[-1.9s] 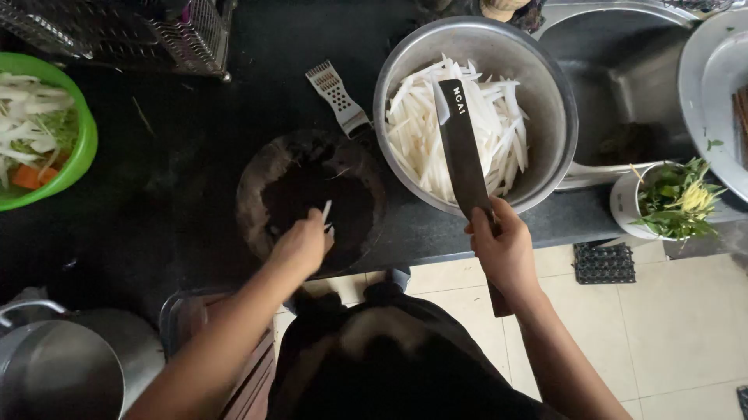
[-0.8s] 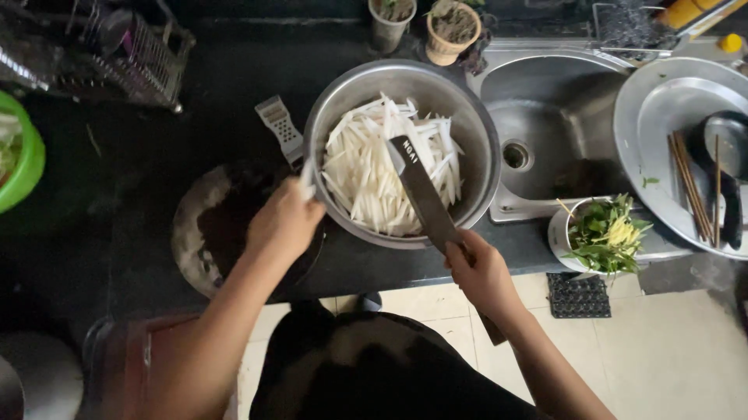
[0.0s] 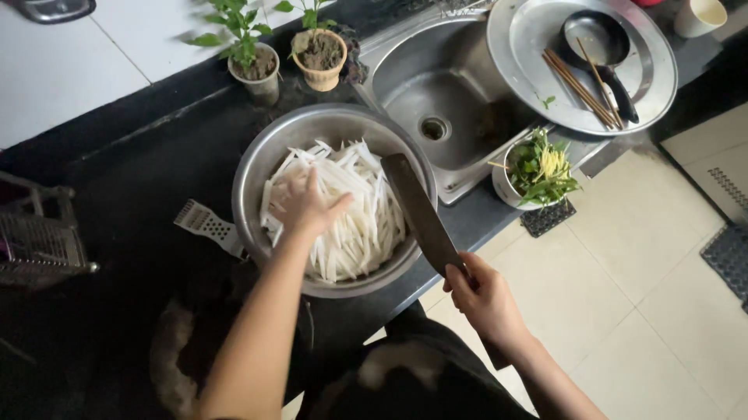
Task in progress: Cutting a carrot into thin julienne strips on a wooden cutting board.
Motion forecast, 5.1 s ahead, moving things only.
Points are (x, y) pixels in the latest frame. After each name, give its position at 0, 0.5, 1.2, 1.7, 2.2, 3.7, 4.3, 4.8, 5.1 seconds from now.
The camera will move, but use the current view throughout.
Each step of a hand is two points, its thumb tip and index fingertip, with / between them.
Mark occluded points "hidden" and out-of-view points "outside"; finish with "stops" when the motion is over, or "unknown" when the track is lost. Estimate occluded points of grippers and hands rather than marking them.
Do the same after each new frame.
large dark kitchen knife: (434, 238) (471, 166) (463, 174) (459, 169) (454, 164) (295, 271) (282, 312) (299, 312) (282, 326)
peeled orange carrot piece: hidden (360, 193) (360, 193) (367, 192) (374, 190) (229, 322) (231, 325) (226, 323) (223, 327)
left hand: (353, 193)/(311, 166) (402, 235)/(404, 216) (364, 198)/(347, 178) (367, 201)/(350, 174) (387, 200)/(356, 177) (216, 308)/(210, 319) (237, 326)/(204, 331) (234, 346)/(203, 329) (228, 349)/(199, 335)
right hand: (450, 270)/(447, 280) (492, 194)/(485, 185) (489, 204)/(480, 200) (484, 198)/(475, 193) (482, 193)/(473, 189) (341, 305)/(331, 276) (325, 348)/(303, 318) (339, 342)/(329, 324) (318, 351)/(313, 332)

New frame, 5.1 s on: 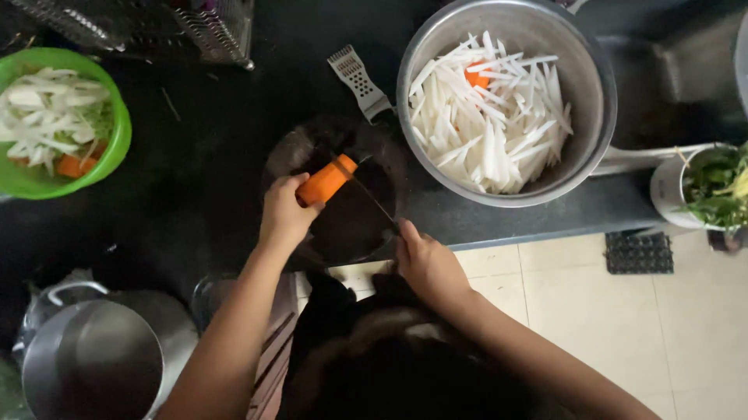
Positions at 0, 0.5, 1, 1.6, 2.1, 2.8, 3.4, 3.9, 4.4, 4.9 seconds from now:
large dark kitchen knife: (379, 207) (369, 199) (359, 199) (358, 209) (353, 204) (340, 193) (349, 206) (348, 205) (344, 202) (340, 191)
left hand: (324, 200)/(305, 175) (324, 199)/(305, 179) (337, 196)/(319, 167) (339, 202)/(328, 180) (330, 196)/(322, 175) (336, 198)/(316, 162) (328, 176)/(306, 158) (328, 175)/(307, 158) (330, 186)/(312, 168) (329, 181)/(304, 170)
right hand: (400, 244)/(401, 227) (383, 240)/(386, 222) (377, 238)/(370, 205) (381, 252)/(374, 226) (378, 243)/(372, 221) (361, 227)/(354, 206) (369, 249)/(366, 229) (376, 246)/(367, 224) (370, 239)/(358, 207) (365, 229)/(356, 203)

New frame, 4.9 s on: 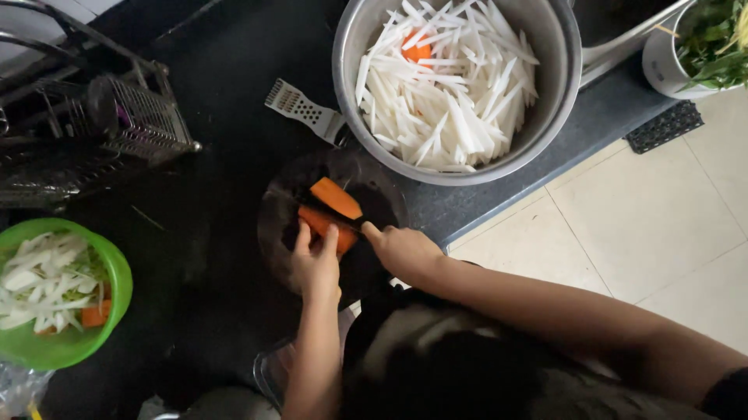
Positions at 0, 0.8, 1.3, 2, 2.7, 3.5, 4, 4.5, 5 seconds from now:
large dark kitchen knife: (347, 222) (362, 234) (356, 223) (362, 240) (349, 223) (364, 244) (350, 227) (370, 240) (370, 243)
left hand: (333, 222)/(304, 220) (333, 226)/(311, 216) (333, 223)/(311, 221) (333, 221)/(313, 220) (338, 224)/(312, 221) (340, 221)/(318, 221) (344, 228)/(320, 226) (339, 231)/(322, 230) (344, 228)/(329, 228)
right hand: (388, 245)/(367, 224) (397, 260)/(377, 233) (392, 245)/(373, 225) (399, 256)/(379, 239) (377, 239)/(369, 229) (405, 261)/(384, 240) (384, 246)/(366, 228) (403, 259)/(397, 251) (397, 261)/(396, 253)

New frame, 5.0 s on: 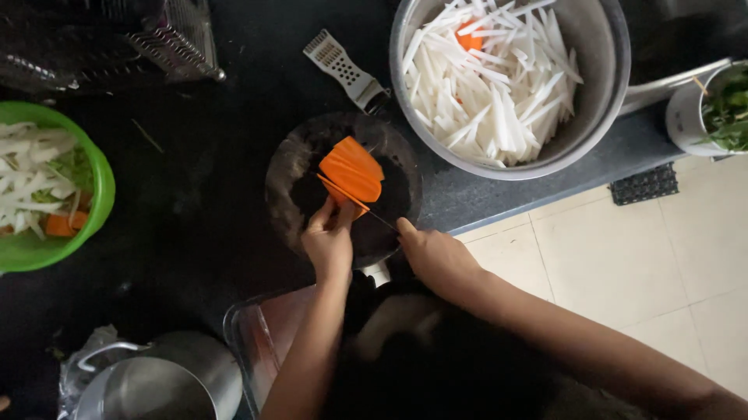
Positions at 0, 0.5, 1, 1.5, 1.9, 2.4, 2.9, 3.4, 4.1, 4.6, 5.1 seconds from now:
large dark kitchen knife: (380, 219) (371, 213) (369, 204) (377, 209) (376, 206) (376, 204) (378, 202) (379, 211) (384, 209) (406, 191) (413, 184)
left hand: (353, 200)/(336, 198) (358, 204)/(336, 200) (357, 202)/(335, 195) (360, 200)/(342, 198) (360, 200)/(342, 195) (360, 200)/(342, 198) (364, 199)/(345, 196) (365, 201)/(346, 197) (362, 203)/(342, 200) (361, 200)/(345, 193) (358, 186)/(371, 179)
right hand: (403, 243)/(403, 236) (388, 233)/(386, 219) (393, 229)/(395, 218) (406, 237)/(411, 228) (407, 234)/(408, 219) (392, 228)/(394, 210) (408, 230)/(412, 219) (411, 236)/(418, 229) (399, 232)/(401, 212) (410, 219)/(424, 214) (433, 218)/(445, 214)

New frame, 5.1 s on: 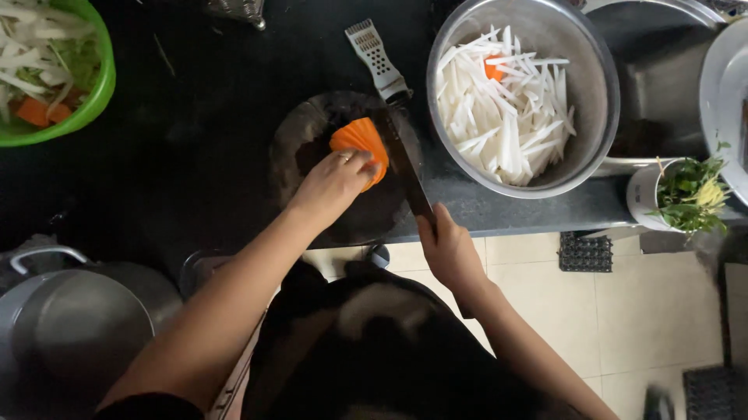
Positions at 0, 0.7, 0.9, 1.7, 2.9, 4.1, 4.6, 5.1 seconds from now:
large dark kitchen knife: (411, 187) (416, 184) (412, 189) (377, 214) (358, 211) (347, 210) (347, 206) (339, 201)
small carrot end slab: hidden hidden (354, 190) (321, 185) (324, 190) stops
left hand: (360, 172)/(374, 169) (379, 196)/(369, 165) (362, 203)/(351, 188) (318, 186)/(295, 173) (311, 190)/(305, 180) (312, 193)/(308, 185) (312, 193)/(308, 191) (311, 191)/(310, 194)
right hand: (420, 223)/(430, 223) (421, 223)/(431, 227) (420, 227)/(430, 229) (382, 231)/(387, 226) (383, 237)/(375, 228) (362, 228)/(359, 212) (368, 230)/(369, 223) (362, 228)/(361, 211)

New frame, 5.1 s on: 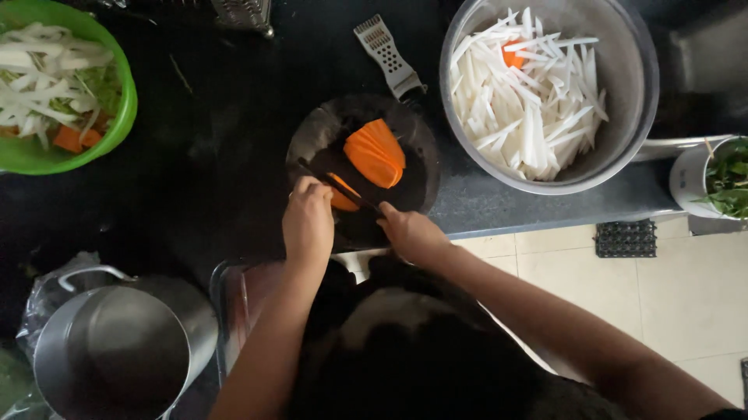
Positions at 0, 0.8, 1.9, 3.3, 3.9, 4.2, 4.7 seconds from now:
large dark kitchen knife: (360, 199) (357, 195) (359, 200) (374, 197) (377, 224) stops
peeled orange carrot piece: (374, 154) (374, 154) (374, 154) (374, 154) (389, 150) (389, 151) (394, 149)
small carrot end slab: (342, 194) (347, 183) (353, 181) (346, 185) (358, 193) stops
left hand: (330, 194)/(329, 196) (327, 193)/(328, 195) (328, 195)/(329, 198) (328, 190)/(328, 185) (367, 169)/(378, 147) (364, 173)/(377, 147) (389, 175)/(384, 163)
right hand: (385, 225)/(383, 207) (382, 226)/(381, 211) (382, 231)/(383, 222) (394, 229)/(399, 219) (395, 248)/(394, 234) stops

